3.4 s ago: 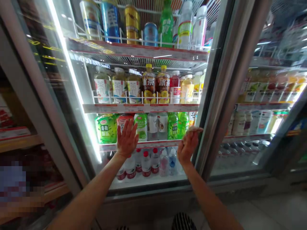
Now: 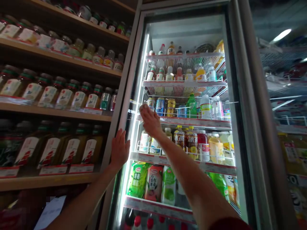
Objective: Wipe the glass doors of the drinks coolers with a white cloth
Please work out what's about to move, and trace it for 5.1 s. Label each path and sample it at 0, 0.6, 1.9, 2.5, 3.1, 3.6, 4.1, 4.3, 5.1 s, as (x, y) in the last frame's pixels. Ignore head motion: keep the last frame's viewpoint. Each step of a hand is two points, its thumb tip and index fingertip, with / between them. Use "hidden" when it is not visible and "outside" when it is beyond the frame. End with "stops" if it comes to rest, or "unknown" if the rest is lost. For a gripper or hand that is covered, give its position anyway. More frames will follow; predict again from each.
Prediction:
white cloth: (143, 109) (151, 156) (228, 148) (207, 227) (207, 211) (252, 220) (206, 203) (193, 210) (178, 180)
left hand: (128, 141)/(125, 131) (142, 142)/(138, 132) (188, 175)/(191, 162) (186, 209)/(189, 193) outside/(186, 214) outside/(185, 220) outside/(175, 214) outside/(172, 214) (145, 229)/(147, 207)
right hand: (147, 122)/(142, 112) (164, 161)/(151, 155) (230, 167)/(226, 154) outside/(207, 227) outside/(207, 222) outside/(248, 224) (212, 229)/(204, 212) outside/(191, 217) (179, 207)/(173, 190)

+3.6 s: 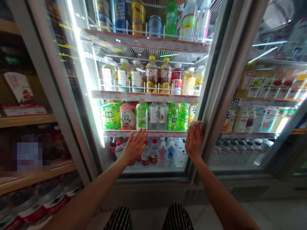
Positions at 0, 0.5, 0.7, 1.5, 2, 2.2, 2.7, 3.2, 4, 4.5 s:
white cloth: (196, 126) (167, 122) (155, 127) (143, 109) (120, 111) (109, 135) (87, 131) (99, 134) (143, 141) (165, 134)
left hand: (144, 144)/(149, 134) (138, 143)/(140, 132) (135, 143)/(138, 132) (117, 143)/(116, 131) (107, 141)/(104, 130) (100, 143)/(96, 131) (84, 145)/(76, 132) (79, 143)/(67, 129) (134, 134)/(134, 121) (150, 135)/(154, 124)
right hand: (188, 137)/(192, 128) (168, 135)/(163, 126) (160, 138)/(152, 130) (144, 127)/(137, 116) (127, 128)/(117, 117) (120, 142)/(106, 137) (101, 138)/(85, 133) (112, 141)/(98, 138) (154, 146)/(144, 142) (173, 141)/(164, 135)

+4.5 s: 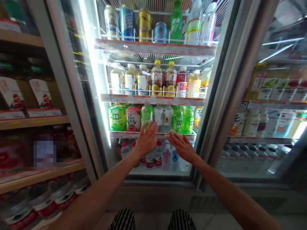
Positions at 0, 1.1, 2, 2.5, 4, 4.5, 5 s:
white cloth: (169, 136) (176, 123) (156, 111) (144, 103) (84, 119) (111, 101) (160, 76)
left hand: (155, 137)/(159, 126) (146, 147)/(150, 135) (129, 141)/(128, 129) (121, 138)/(119, 126) (80, 133)/(71, 119) (99, 109)/(89, 93) (130, 97)/(126, 80)
right hand: (178, 143)/(169, 138) (173, 137)/(170, 128) (156, 129)/(151, 118) (145, 122)/(139, 110) (97, 125)/(81, 120) (126, 110)/(108, 102) (168, 95)/(160, 83)

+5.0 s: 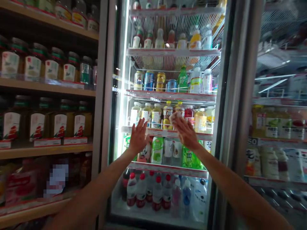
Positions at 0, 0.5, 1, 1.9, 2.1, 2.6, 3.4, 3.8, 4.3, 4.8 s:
white cloth: (174, 119) (198, 117) (194, 113) (165, 118) (159, 119) (167, 128) (146, 122) (163, 134) (156, 136) (144, 141)
left hand: (149, 134)/(148, 122) (169, 130)/(171, 119) (194, 125)/(197, 114) unknown
right hand: (180, 133)/(174, 124) (197, 131)/(194, 121) (198, 127)/(204, 114) (193, 128)/(199, 117) (191, 129)/(197, 119) unknown

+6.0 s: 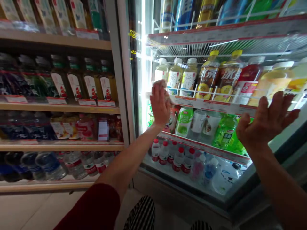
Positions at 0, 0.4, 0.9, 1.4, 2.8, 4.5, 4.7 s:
white cloth: (162, 90) (167, 82) (167, 67) (194, 41) outside hidden hidden
left hand: (168, 102)/(166, 89) (171, 97)/(171, 84) (177, 85)/(179, 69) (209, 71)/(214, 49) (215, 111)/(225, 91) unknown
right hand: (240, 118)/(262, 97) (241, 117)/(262, 97) (244, 115)/(265, 96) (252, 116)/(270, 96) (283, 97)/(300, 77) unknown

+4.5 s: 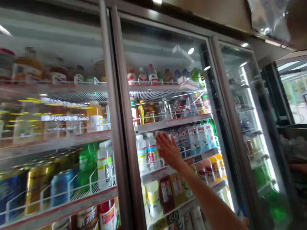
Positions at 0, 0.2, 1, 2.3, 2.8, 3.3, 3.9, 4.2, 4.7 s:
white cloth: (160, 138) (163, 122) (197, 103) (181, 120) (176, 124) (192, 126) (215, 122) (202, 128) (199, 129)
right hand: (159, 150)/(154, 139) (161, 134)/(159, 122) (191, 110)/(191, 102) (186, 126)/(186, 115) (178, 133)/(177, 122) (190, 134)/(190, 125) (208, 130)/(210, 122) (201, 137)/(200, 128) (194, 142)/(194, 131)

